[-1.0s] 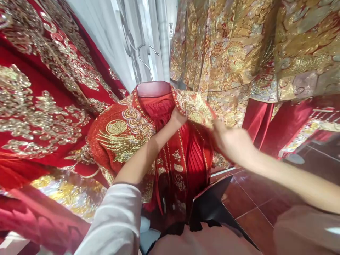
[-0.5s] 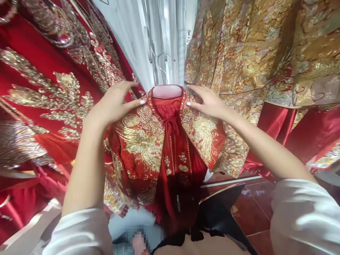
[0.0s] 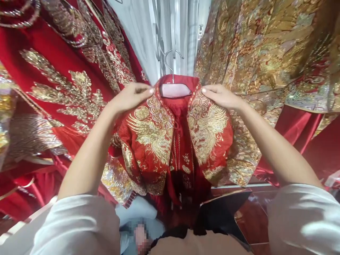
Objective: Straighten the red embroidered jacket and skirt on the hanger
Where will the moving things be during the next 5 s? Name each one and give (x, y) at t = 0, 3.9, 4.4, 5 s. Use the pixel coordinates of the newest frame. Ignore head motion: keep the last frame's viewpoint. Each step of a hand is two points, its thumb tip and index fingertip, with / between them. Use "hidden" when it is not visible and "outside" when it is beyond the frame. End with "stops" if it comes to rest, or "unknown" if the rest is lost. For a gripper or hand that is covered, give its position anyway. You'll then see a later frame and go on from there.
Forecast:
red jacket with gold phoenix embroidery: (173, 135) (178, 128) stops
left hand: (156, 94)/(152, 97) (159, 184)/(158, 184) (166, 192)/(165, 191) (179, 204)/(175, 199)
right hand: (200, 92)/(198, 98) (203, 178)/(205, 178) (196, 195)/(196, 190) (184, 202)/(187, 199)

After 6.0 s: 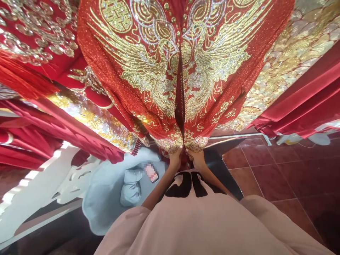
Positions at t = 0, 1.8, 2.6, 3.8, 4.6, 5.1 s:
red jacket with gold phoenix embroidery: (181, 71) (180, 71) (179, 69) (180, 63) (186, 64) (185, 68)
left hand: (182, 146)/(178, 142) (179, 144)/(177, 147) (181, 137)/(181, 145) unknown
right hand: (185, 150)/(189, 146) (179, 144)/(180, 148) (178, 138)/(181, 145) (179, 107)/(181, 107) outside outside/(248, 13)

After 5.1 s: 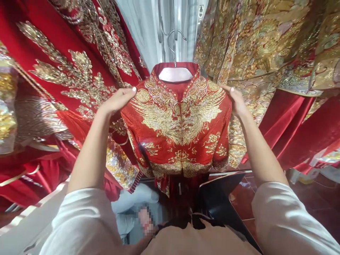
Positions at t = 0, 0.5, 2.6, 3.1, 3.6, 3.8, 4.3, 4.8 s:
red jacket with gold phoenix embroidery: (178, 124) (176, 125) (217, 148) (221, 172) (224, 193) stops
red pleated skirt with gold trim: (181, 190) (181, 190) (181, 190) (178, 136) stops
right hand: (225, 91)/(214, 93) (215, 95)/(215, 96) (228, 124)/(232, 132) unknown

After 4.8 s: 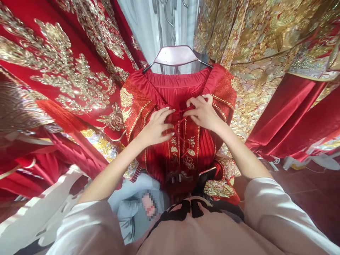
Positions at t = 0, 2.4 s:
red pleated skirt with gold trim: (178, 124) (177, 134)
left hand: (172, 134)/(173, 131) (122, 90)/(120, 93)
right hand: (189, 115)/(185, 118) (238, 84)/(243, 80)

